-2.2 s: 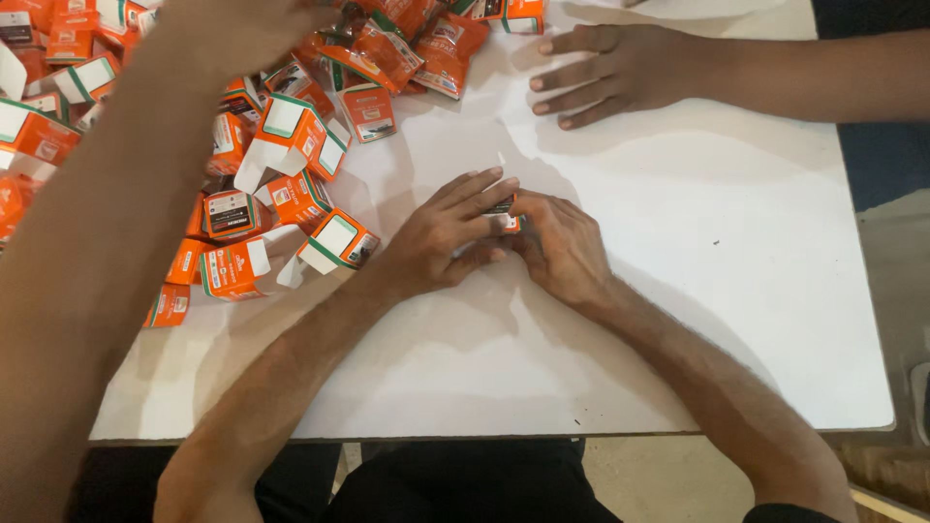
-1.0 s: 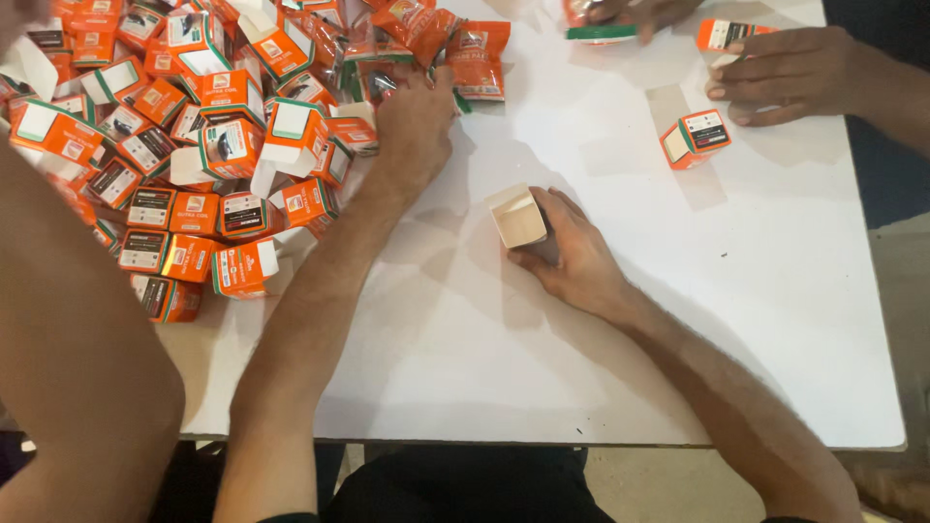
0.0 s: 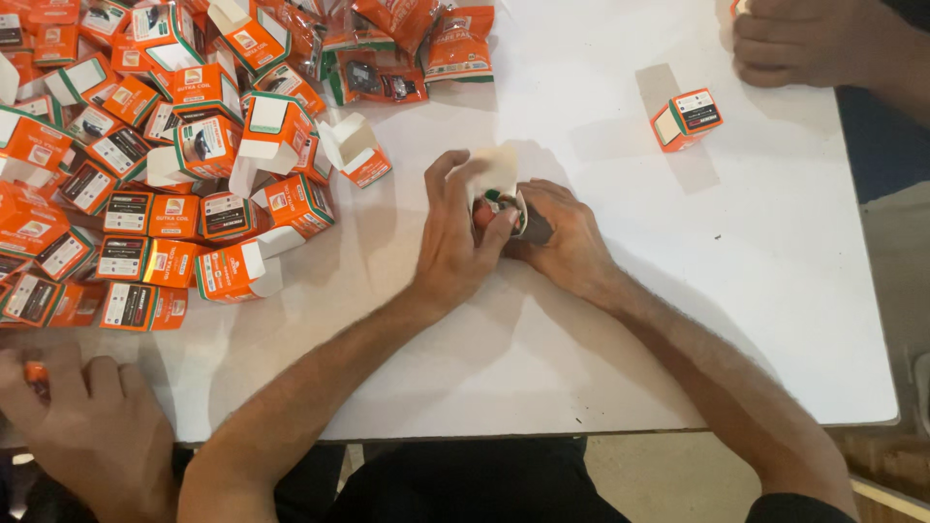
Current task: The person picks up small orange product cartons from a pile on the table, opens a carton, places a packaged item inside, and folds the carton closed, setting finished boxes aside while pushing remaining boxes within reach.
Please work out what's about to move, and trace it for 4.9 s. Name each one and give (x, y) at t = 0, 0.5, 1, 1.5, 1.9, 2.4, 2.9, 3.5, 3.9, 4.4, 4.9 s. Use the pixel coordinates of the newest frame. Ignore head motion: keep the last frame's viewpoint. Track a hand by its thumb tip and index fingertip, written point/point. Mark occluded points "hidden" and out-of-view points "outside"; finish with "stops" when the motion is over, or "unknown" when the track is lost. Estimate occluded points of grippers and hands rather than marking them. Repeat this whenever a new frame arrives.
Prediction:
small orange carton: (511, 212) (498, 214) (493, 206) (503, 225) (507, 217) (509, 205) (703, 22) stops
small orange carton: (359, 154) (359, 154) (359, 154) (359, 154) (359, 154) (359, 154) (526, 190) (523, 189) (522, 205) (513, 203) (513, 213)
orange plastic packet: (459, 45) (459, 45) (459, 45) (459, 45) (459, 45) (459, 45) (459, 45) (473, 112) (505, 202) (497, 205) (498, 198)
left hand: (508, 210)/(487, 170) (483, 198)/(499, 198) (493, 202)/(492, 203) (507, 243)/(505, 211) (499, 230)/(499, 216) (480, 230)/(476, 201) (488, 171)/(504, 144) (474, 135)/(475, 91) (493, 225)/(508, 204) (514, 227)/(495, 176) (509, 205)/(499, 195)
right hand: (498, 249)/(499, 198) (499, 248)/(509, 213) (505, 259)/(517, 191) (522, 244)/(534, 201) (513, 240)/(524, 200) (528, 223)/(536, 157) (514, 218)/(526, 157) (513, 218)/(522, 174) (499, 235)/(506, 194) (496, 237)/(503, 188) (505, 237)/(507, 189)

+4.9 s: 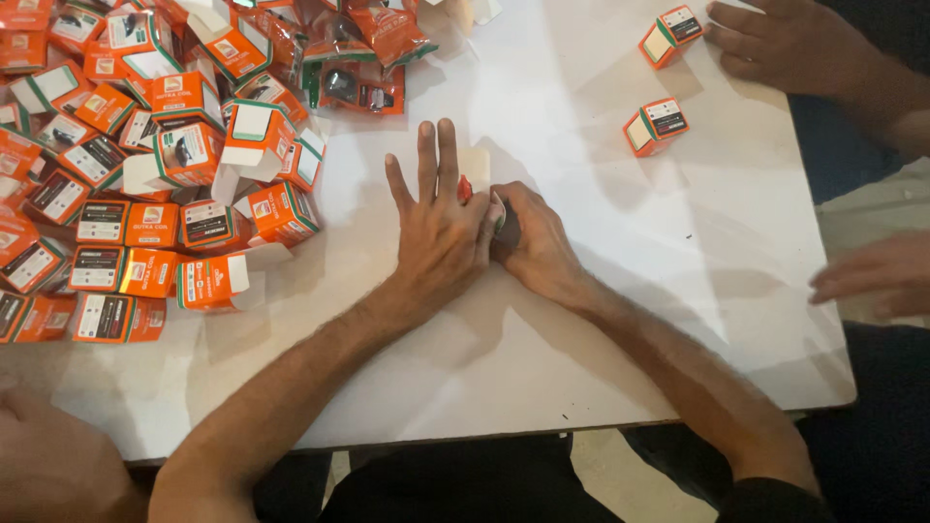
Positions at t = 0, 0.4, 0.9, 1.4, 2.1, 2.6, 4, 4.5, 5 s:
small orange carton: (494, 218) (484, 209) (469, 215) (483, 220) (476, 219) (634, 37) stops
small orange carton: (256, 139) (256, 139) (256, 139) (256, 139) (256, 139) (443, 203) (492, 212) (485, 207) (475, 212)
orange plastic packet: (359, 87) (359, 87) (359, 87) (359, 87) (359, 87) (359, 87) (479, 211) (486, 213) hidden
left hand: (490, 210)/(480, 201) (472, 204)/(454, 180) (455, 200)/(466, 199) (473, 231)/(485, 196) (469, 257)/(480, 226) (437, 200)/(443, 164) (477, 232)/(483, 210) (475, 205)/(476, 184) (465, 198)/(472, 199)
right hand: (486, 242)/(487, 195) (478, 246)/(489, 192) (486, 245)/(482, 200) (490, 243)/(496, 212) (493, 241)/(485, 204) (476, 244)/(513, 153) (482, 244)/(487, 200) (487, 245)/(505, 183) (483, 240)/(481, 200)

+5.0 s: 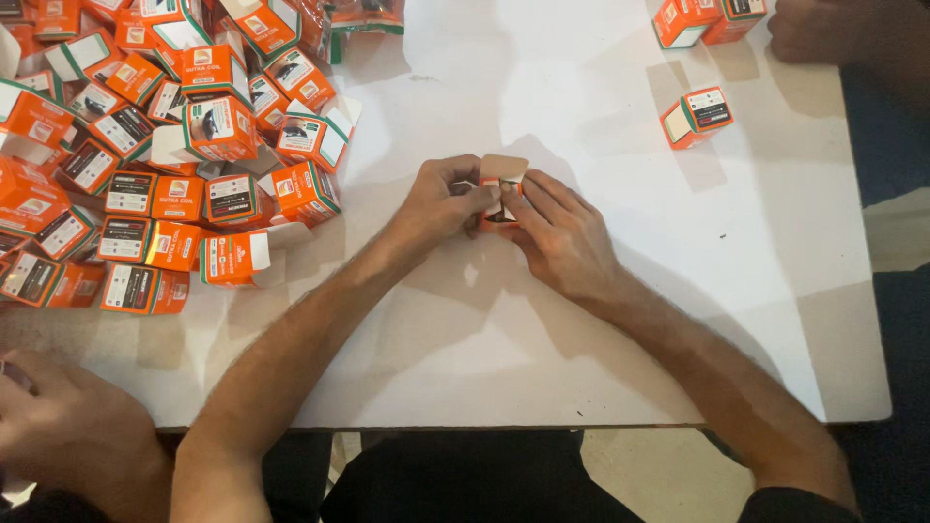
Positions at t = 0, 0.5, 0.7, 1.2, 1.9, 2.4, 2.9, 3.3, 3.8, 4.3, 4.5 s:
small orange carton: (500, 200) (509, 204) (507, 203) (508, 204) (501, 208) (643, 18) stops
orange plastic packet: (366, 16) (366, 16) (366, 16) (366, 16) (366, 16) (366, 16) outside (499, 104) (516, 199) (510, 194) hidden
left hand: (489, 186)/(497, 187) (499, 231)/(506, 198) (499, 226)/(502, 204) (505, 228)/(495, 217) (495, 249)/(508, 220) (373, 38)/(362, 21) outside (469, 135)/(479, 110) (508, 206)/(504, 188) (498, 170)/(491, 168) (499, 177)/(500, 176)
right hand: (506, 230)/(507, 189) (509, 229)/(536, 193) (508, 230)/(530, 194) (510, 231)/(513, 199) (513, 234)/(514, 218) (514, 206)/(552, 129) (510, 214)/(518, 160) (504, 227)/(510, 183) (507, 237)/(511, 188) (505, 231)/(523, 170) (503, 232)/(509, 182)

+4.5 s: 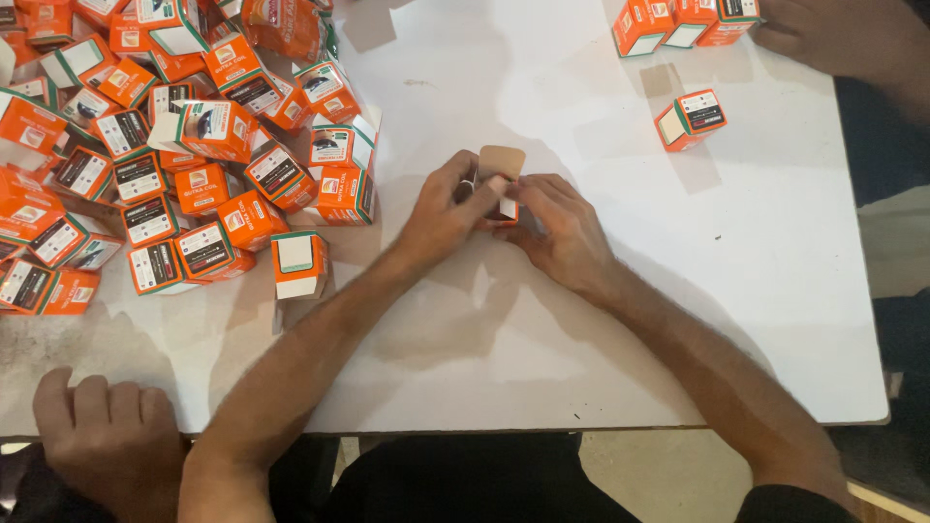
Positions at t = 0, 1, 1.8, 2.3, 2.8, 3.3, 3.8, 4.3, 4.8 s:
small orange carton: (501, 196) (495, 210) (663, 61) stops
small orange carton: (341, 145) (341, 145) (354, 142) (517, 198) (511, 198) (522, 203) (500, 194) (495, 196) (498, 205)
orange plastic packet: hidden hidden hidden hidden (357, 14) (510, 205) (502, 202) (492, 203) hidden
left hand: (496, 180)/(497, 179) (498, 227)/(498, 212) (381, 145)/(330, 122) unknown
right hand: (500, 234)/(505, 185) (506, 234)/(533, 193) (521, 196)/(558, 126) (508, 227)/(523, 180) (503, 237)/(505, 187) (500, 237)/(507, 189) (505, 240)/(522, 167) (504, 232)/(503, 190) (501, 230)/(530, 192)

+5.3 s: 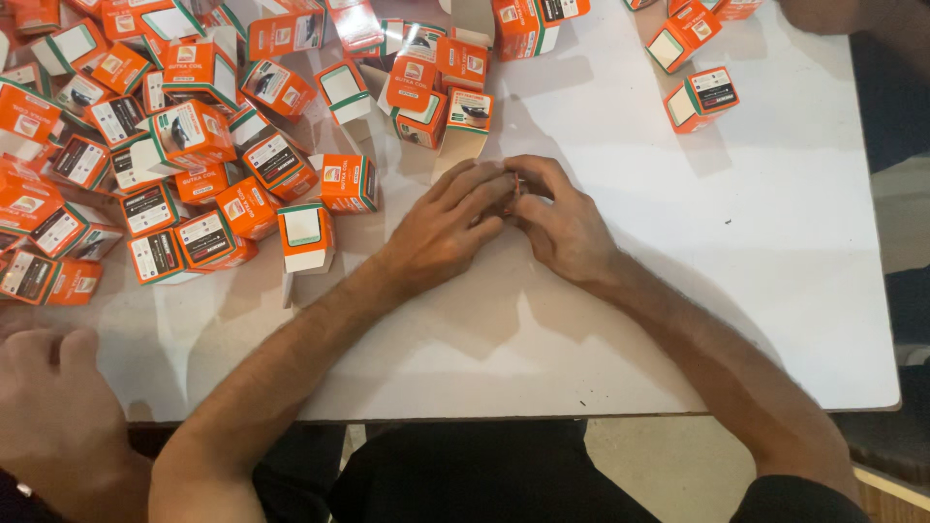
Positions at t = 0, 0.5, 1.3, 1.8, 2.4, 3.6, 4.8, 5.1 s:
small orange carton: (516, 190) (663, 77) (682, 89) hidden hidden hidden hidden hidden
small orange carton: hidden hidden (635, 119) (564, 163) (522, 210) (533, 220) (501, 203) (508, 204)
orange plastic packet: hidden hidden hidden hidden (497, 48) (503, 210) (496, 208) hidden
left hand: (490, 228)/(490, 217) (478, 139)/(483, 95) (533, 229)/(543, 197) unknown
right hand: (510, 217)/(510, 205) (591, 158)/(631, 102) (620, 135)/(635, 95) (562, 194)/(576, 131) (514, 242)/(511, 194) (514, 240)/(512, 202) (517, 237)/(509, 190) (510, 238)/(516, 203)

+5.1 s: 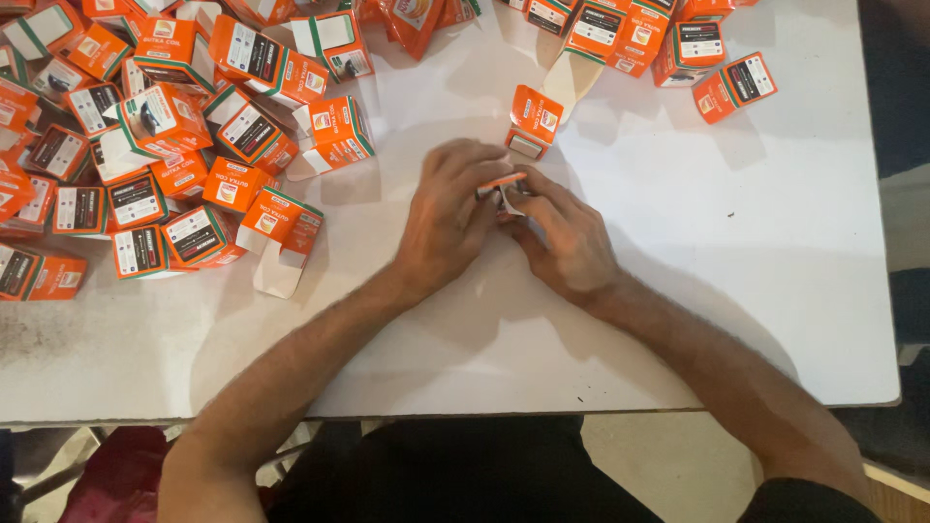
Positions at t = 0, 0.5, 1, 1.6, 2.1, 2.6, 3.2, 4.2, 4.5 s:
small orange carton: (507, 195) (510, 198) (563, 195) (702, 91) stops
small orange carton: (532, 121) (532, 121) (532, 121) (521, 189) (504, 196) (523, 202) (523, 193) (498, 196) (499, 205)
orange plastic packet: (413, 20) (413, 20) (413, 20) (413, 20) (441, 16) (517, 202) (520, 192) hidden hidden
left hand: (492, 201)/(503, 169) (499, 225)/(500, 210) (475, 194)/(506, 164) (511, 142)/(498, 141) (418, 25)/outside (497, 211)/(517, 195) (516, 197)/(498, 194) (488, 185)/(493, 184) (497, 230)/(498, 201)
right hand: (509, 230)/(516, 193) (514, 231)/(531, 195) (582, 214)/(579, 195) (515, 221)/(566, 129) (505, 233)/(528, 145) (510, 232)/(514, 184) (508, 230)/(517, 176) (507, 233)/(502, 189) (510, 231)/(532, 192)

